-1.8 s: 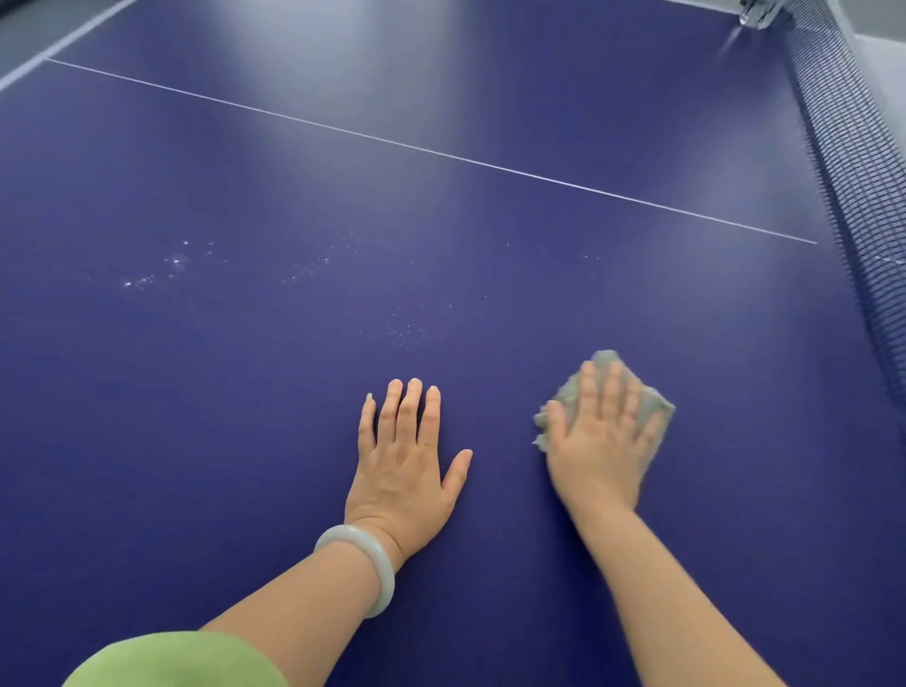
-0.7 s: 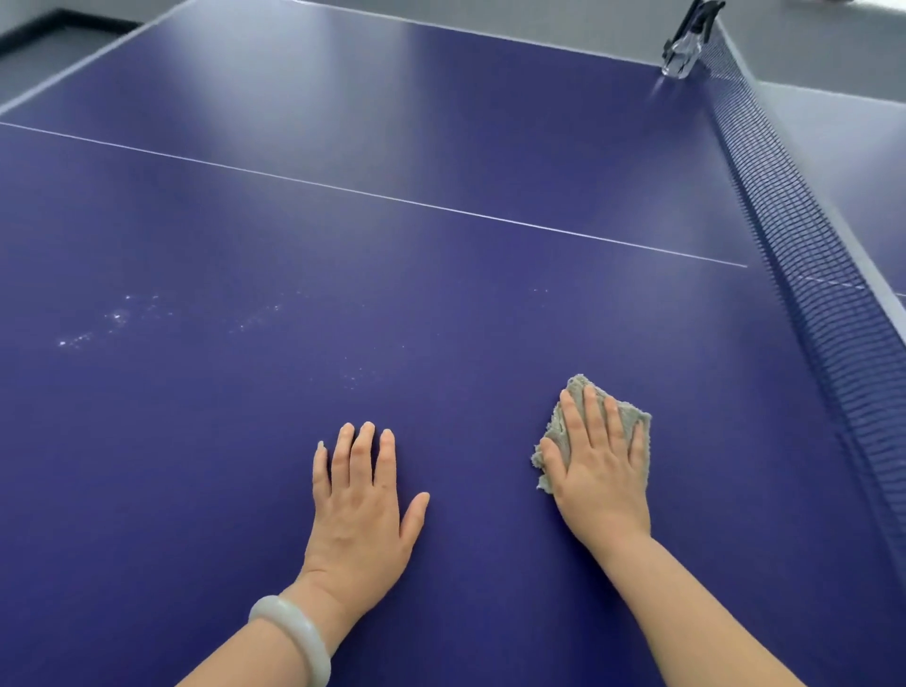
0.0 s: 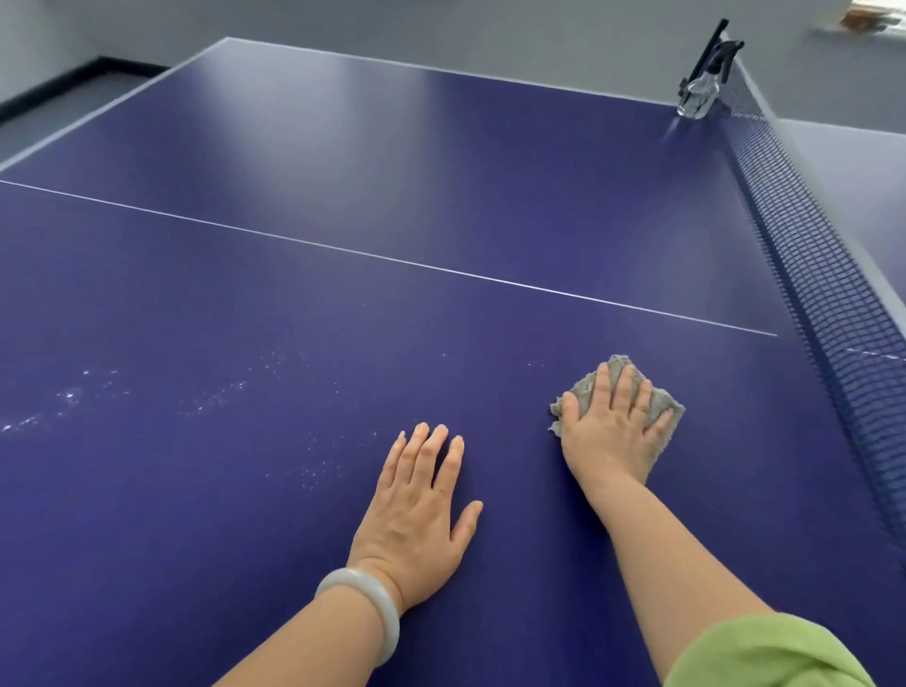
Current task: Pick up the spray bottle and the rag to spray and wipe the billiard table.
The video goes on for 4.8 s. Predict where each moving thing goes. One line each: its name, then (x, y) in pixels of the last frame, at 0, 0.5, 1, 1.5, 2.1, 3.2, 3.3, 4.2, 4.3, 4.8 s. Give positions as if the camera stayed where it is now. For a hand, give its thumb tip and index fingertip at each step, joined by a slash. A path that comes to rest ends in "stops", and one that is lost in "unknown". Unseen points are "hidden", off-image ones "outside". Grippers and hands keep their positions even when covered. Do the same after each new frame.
grey cleaning rag: (617, 405) (616, 337) (511, 324) (552, 397) (539, 499) (396, 359) (311, 400) (440, 493) (315, 517) (296, 563)
left hand: (477, 499)/(457, 434) (475, 504)/(454, 448) (474, 503)/(453, 447) (474, 500)/(454, 447) (258, 556)/(270, 493) (215, 557)/(228, 492) (217, 558)/(228, 491) (212, 552)/(230, 483) (212, 551)/(230, 482) (122, 568)/(143, 487)
right hand: (573, 393)/(611, 364) (575, 326)/(605, 306) (475, 328)/(478, 294) (515, 394)/(536, 356) (498, 484)/(537, 448) (359, 353)/(381, 322) (269, 406)/(281, 364) (404, 481)/(450, 443) (281, 521)/(315, 459) (244, 573)/(302, 498)

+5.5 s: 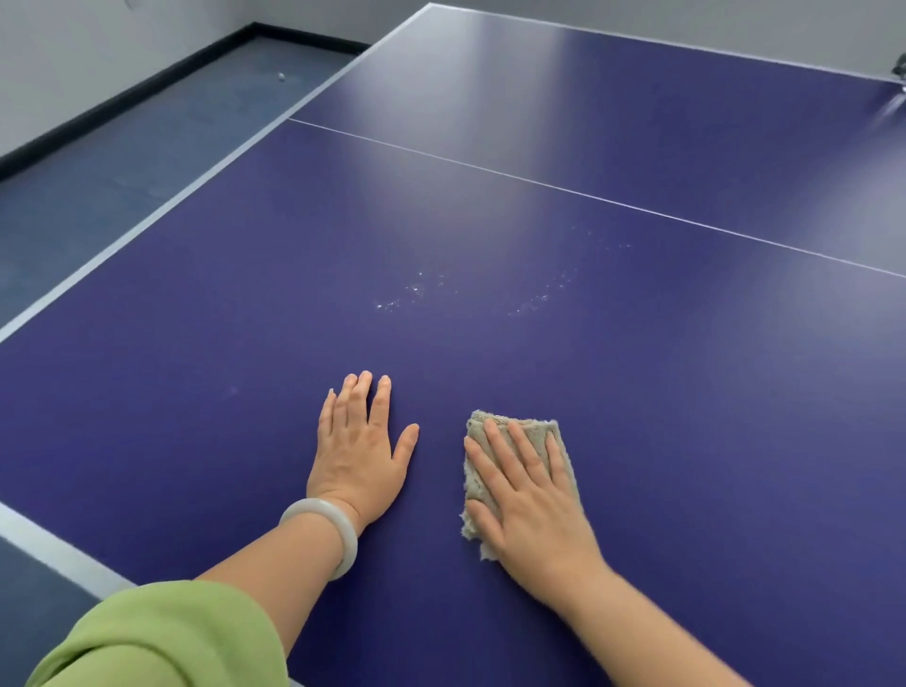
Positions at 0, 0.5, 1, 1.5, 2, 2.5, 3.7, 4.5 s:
grey cleaning rag: (517, 479) (492, 428) (490, 435) (580, 375) (650, 333) (628, 228) (620, 272) (538, 329)
left hand: (410, 423)/(379, 375) (410, 423)/(380, 385) (405, 425)/(380, 390) (436, 427)/(441, 388) (479, 375)/(475, 346) (480, 373)/(478, 338) (484, 367)/(480, 330) (471, 357)/(471, 326)
right hand: (473, 501)/(473, 445) (451, 442)/(474, 393) (449, 440)/(486, 401) (544, 369)/(580, 342) (617, 323)/(650, 302) (621, 191)/(636, 198) (601, 264)/(613, 239) (513, 327)/(538, 295)

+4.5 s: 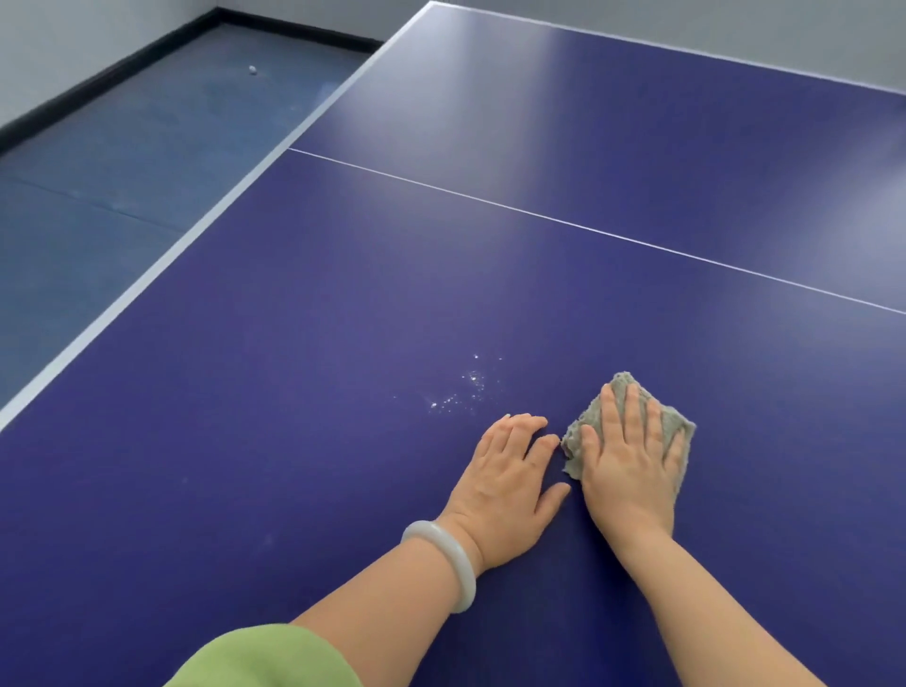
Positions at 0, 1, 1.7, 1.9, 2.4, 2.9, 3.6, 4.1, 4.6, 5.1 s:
grey cleaning rag: (628, 432) (550, 336) (519, 252) (456, 234) (574, 317) (425, 343) (437, 398) (444, 444) (425, 397) (337, 331)
left hand: (564, 484)/(551, 432) (321, 377)/(296, 340) (317, 380)/(297, 358) (316, 380)/(297, 358) (318, 381)/(296, 352) (317, 383)/(294, 346) (315, 384)/(292, 348) (311, 378)/(299, 347) (91, 489)/(56, 456) (85, 483)/(61, 451)
right hand: (598, 429)/(622, 386) (521, 339)/(529, 303) (497, 250)/(506, 225) (430, 227)/(443, 207) (542, 308)/(565, 283) (390, 345)/(408, 305) (400, 409)/(421, 361) (411, 446)/(451, 400) (392, 400)/(420, 358) (307, 342)/(321, 303)

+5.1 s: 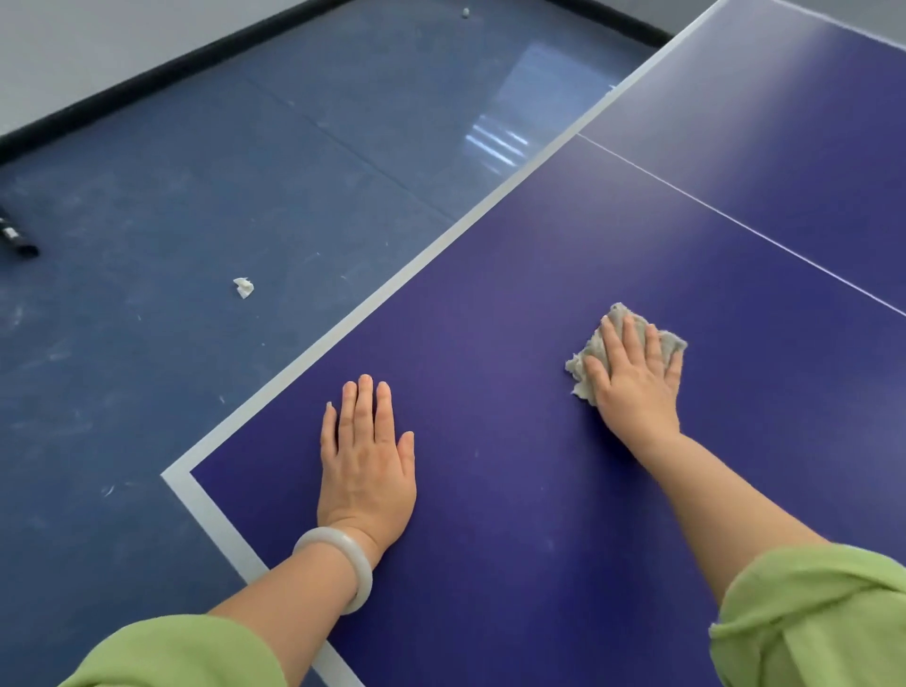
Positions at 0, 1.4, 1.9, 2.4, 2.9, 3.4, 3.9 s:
grey cleaning rag: (626, 356) (509, 573) (576, 685) outside outside (422, 539) (484, 684)
left hand: (401, 428)/(375, 388) (401, 434)/(375, 388) (444, 596)/(414, 523) (439, 594)/(416, 522) (444, 597)/(420, 524) (335, 491)/(317, 428) (340, 497)/(327, 440)
right hand: (595, 357)/(611, 319) (461, 591)/(490, 523) outside/(563, 621) outside (622, 667)/(676, 630) (375, 541)/(418, 483) (437, 668)/(496, 625)

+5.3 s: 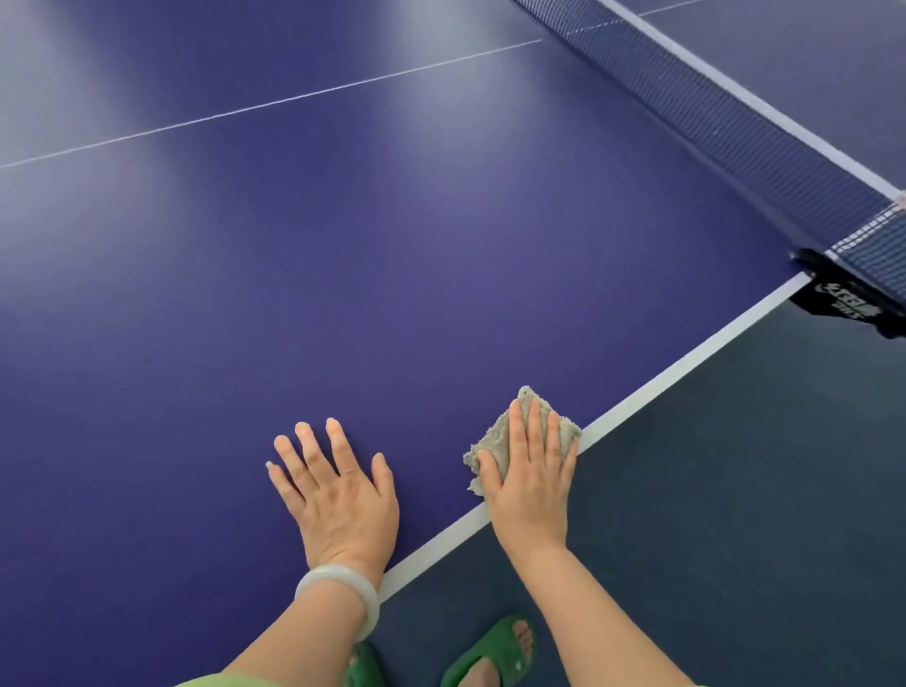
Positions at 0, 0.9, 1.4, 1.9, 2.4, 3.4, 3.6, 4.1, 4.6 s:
grey cleaning rag: (522, 443) (605, 457) (578, 379) (572, 381) (560, 381) (517, 441) (497, 464) (486, 497) (450, 502)
left hand: (374, 461)/(326, 429) (378, 452)/(331, 421) (455, 431)/(413, 396) (456, 427)/(414, 394) (455, 429)/(414, 395) (452, 428)/(415, 390) (414, 442)/(388, 401) (386, 465)/(364, 420) (384, 464)/(363, 415)
right hand: (487, 446)/(524, 403) (621, 427)/(606, 448) (571, 372)/(586, 370) (578, 388)/(579, 362) (566, 377)/(559, 361) (508, 438)/(503, 404) (486, 467)/(482, 440) (479, 491)/(468, 481) (445, 503)/(438, 480)

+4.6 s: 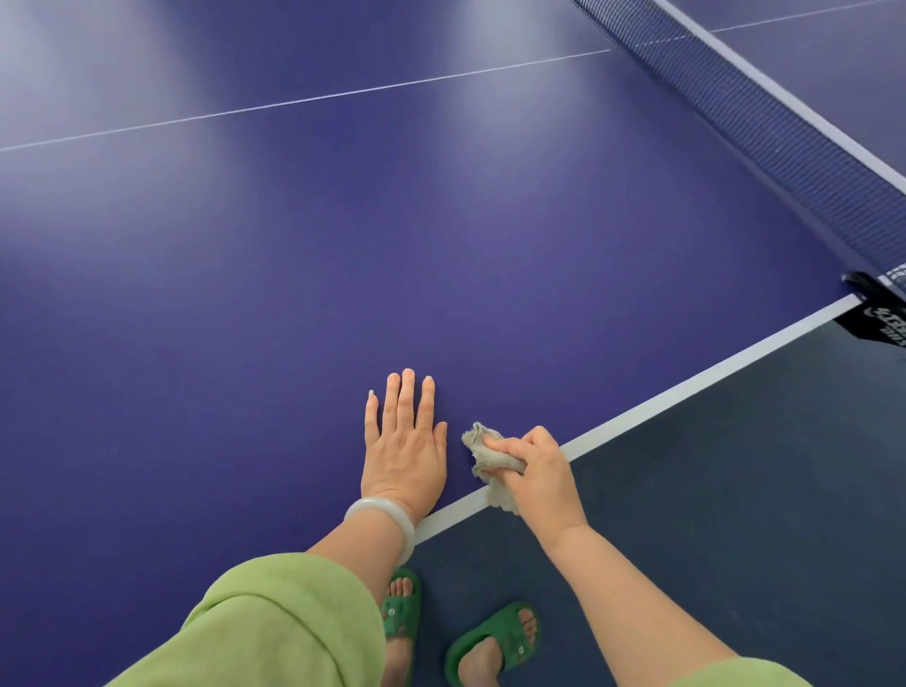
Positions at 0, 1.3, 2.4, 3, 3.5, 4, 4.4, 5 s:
grey cleaning rag: (493, 462) outside outside outside outside outside outside outside
left hand: (437, 420)/(421, 375) outside outside outside outside outside outside (905, 222)/(888, 204)
right hand: (487, 463)/(482, 442) outside outside outside outside outside outside/(904, 210) (867, 182)/(841, 174)

